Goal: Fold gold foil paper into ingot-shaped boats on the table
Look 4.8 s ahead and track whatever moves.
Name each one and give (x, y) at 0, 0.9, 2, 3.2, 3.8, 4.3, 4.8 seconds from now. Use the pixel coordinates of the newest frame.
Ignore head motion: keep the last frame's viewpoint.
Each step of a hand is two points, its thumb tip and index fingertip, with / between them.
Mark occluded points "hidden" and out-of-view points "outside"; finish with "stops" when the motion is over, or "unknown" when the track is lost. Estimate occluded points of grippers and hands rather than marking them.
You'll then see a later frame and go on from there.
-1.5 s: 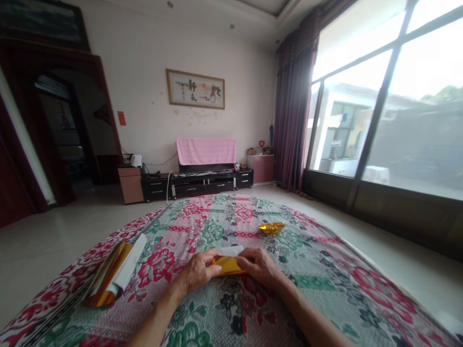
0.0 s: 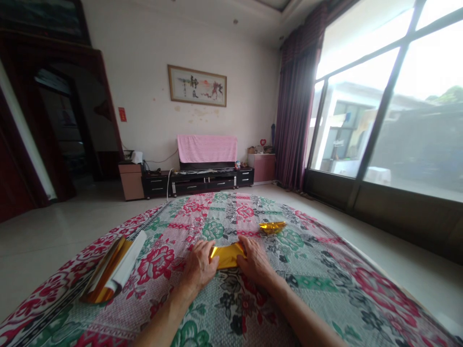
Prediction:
left hand: (215, 255)/(217, 243) (215, 250)/(205, 227) (212, 246)/(211, 244) stops
right hand: (241, 255)/(238, 239) (239, 248)/(238, 232) (239, 245)/(234, 242) (243, 241)/(239, 243) stops

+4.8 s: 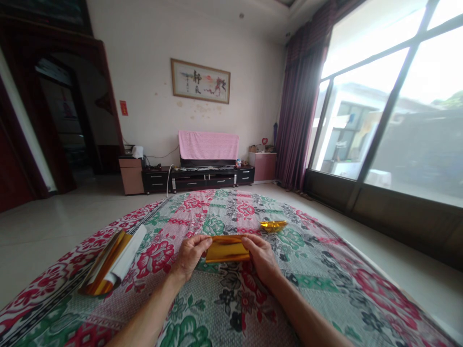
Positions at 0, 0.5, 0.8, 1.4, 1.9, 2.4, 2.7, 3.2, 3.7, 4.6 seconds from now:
gold foil paper sheet: (227, 249) (227, 249) (228, 248) (228, 248) (229, 249) (228, 249) (228, 249) (227, 250) (227, 258) (227, 259)
left hand: (212, 240)/(215, 239) (212, 240)/(214, 239) (212, 240)/(215, 239) (211, 240)/(214, 238) (212, 240)/(215, 239) (212, 240)/(215, 239) (212, 240)/(214, 239) (212, 241)/(214, 244) (210, 248)/(213, 252) (211, 249)/(213, 251)
right hand: (244, 238)/(240, 240) (245, 237)/(241, 241) (245, 237)/(242, 243) (244, 238)/(243, 243) (245, 237)/(243, 244) (245, 238)/(242, 242) (244, 237)/(240, 239) (243, 240)/(241, 242) (245, 247)/(240, 249) (244, 250)/(241, 251)

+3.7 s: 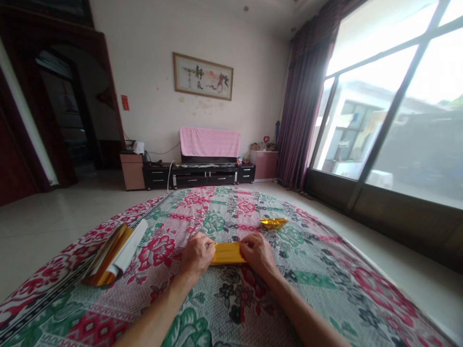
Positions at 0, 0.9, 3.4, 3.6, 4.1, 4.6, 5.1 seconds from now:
right hand: (246, 243)/(240, 245) (244, 246)/(241, 247) (240, 251)/(236, 256) (238, 251)/(236, 257) (233, 255)/(235, 253) (234, 255)/(235, 253) (231, 258)/(236, 253)

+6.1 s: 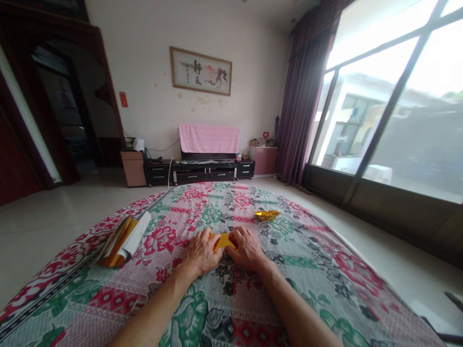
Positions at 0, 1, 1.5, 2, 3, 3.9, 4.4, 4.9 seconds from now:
right hand: (229, 247)/(231, 242) (237, 248)/(233, 239) (241, 247)/(234, 240) (242, 238)/(238, 228) (237, 237)/(232, 231) (230, 241)/(234, 241) stops

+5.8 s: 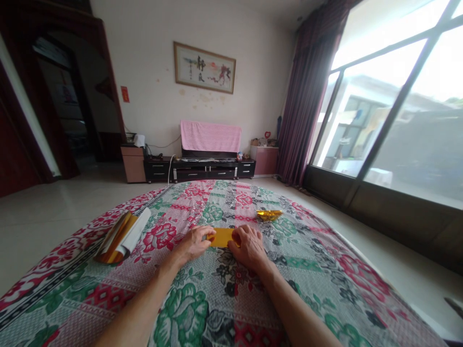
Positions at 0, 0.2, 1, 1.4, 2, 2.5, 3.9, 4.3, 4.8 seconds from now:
gold foil paper sheet: (223, 237) (222, 237) (222, 237) (225, 236) (225, 238) (227, 237) (228, 240) (228, 240) (224, 221)
left hand: (207, 241)/(217, 234) (206, 242)/(217, 235) (202, 241)/(216, 236) (219, 240)/(217, 240) stops
right hand: (232, 241)/(236, 239) (232, 242)/(236, 240) (232, 241)/(235, 239) (231, 241)/(235, 239) (236, 242)/(234, 237) (244, 241)/(236, 228) (236, 236)/(234, 219) (241, 235)/(236, 221) (227, 232)/(226, 222)

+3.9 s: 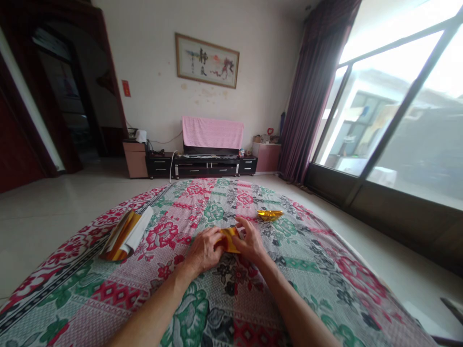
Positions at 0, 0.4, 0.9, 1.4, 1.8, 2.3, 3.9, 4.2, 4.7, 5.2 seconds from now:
gold foil paper sheet: (229, 240) (229, 240) (225, 222) (226, 234) stops
right hand: (237, 237)/(235, 219) (241, 236)/(237, 221) (228, 233)/(227, 223) (236, 228)/(234, 217) (242, 239)/(237, 222) stops

